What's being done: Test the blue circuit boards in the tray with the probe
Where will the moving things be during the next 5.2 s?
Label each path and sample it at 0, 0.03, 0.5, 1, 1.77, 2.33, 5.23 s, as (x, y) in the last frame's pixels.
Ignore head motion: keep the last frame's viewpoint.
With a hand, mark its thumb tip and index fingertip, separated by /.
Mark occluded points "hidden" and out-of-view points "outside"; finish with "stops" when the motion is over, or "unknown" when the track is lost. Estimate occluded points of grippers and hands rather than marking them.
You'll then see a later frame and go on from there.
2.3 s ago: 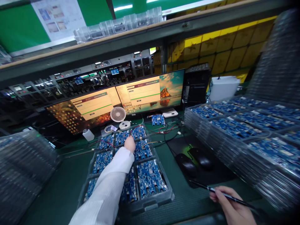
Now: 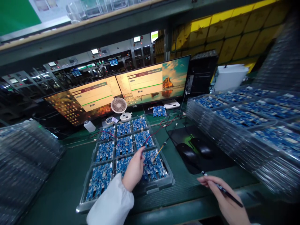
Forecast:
black marker pen: (224, 191) (220, 191) (162, 175) (162, 175) (162, 176) (161, 175) (125, 134)
red and black power cable: (147, 140) (146, 141) (140, 144) (145, 139) (145, 138) (148, 142) hidden
left hand: (142, 159)/(144, 147) (139, 159)/(141, 148) (128, 159)/(132, 159) (138, 153)/(140, 152) (137, 153)/(141, 147) (138, 155)/(143, 148) unknown
right hand: (208, 181)/(203, 179) (204, 182)/(199, 179) (164, 186)/(158, 187) (162, 183)/(156, 181) (161, 183)/(157, 181) (160, 183)/(157, 180) (122, 133)/(125, 136)

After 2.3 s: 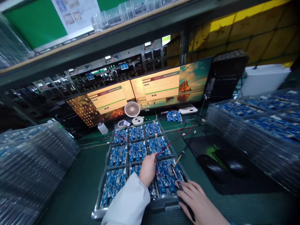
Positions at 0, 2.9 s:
black marker pen: (182, 191) (141, 141)
right hand: (181, 200)/(177, 196) (138, 139)/(141, 142)

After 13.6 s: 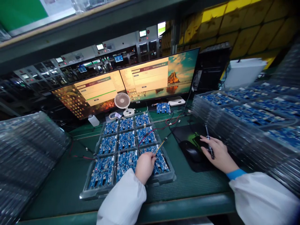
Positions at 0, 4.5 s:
black marker pen: (209, 141) (192, 148)
right hand: (203, 148)/(201, 141) (188, 153)/(184, 147)

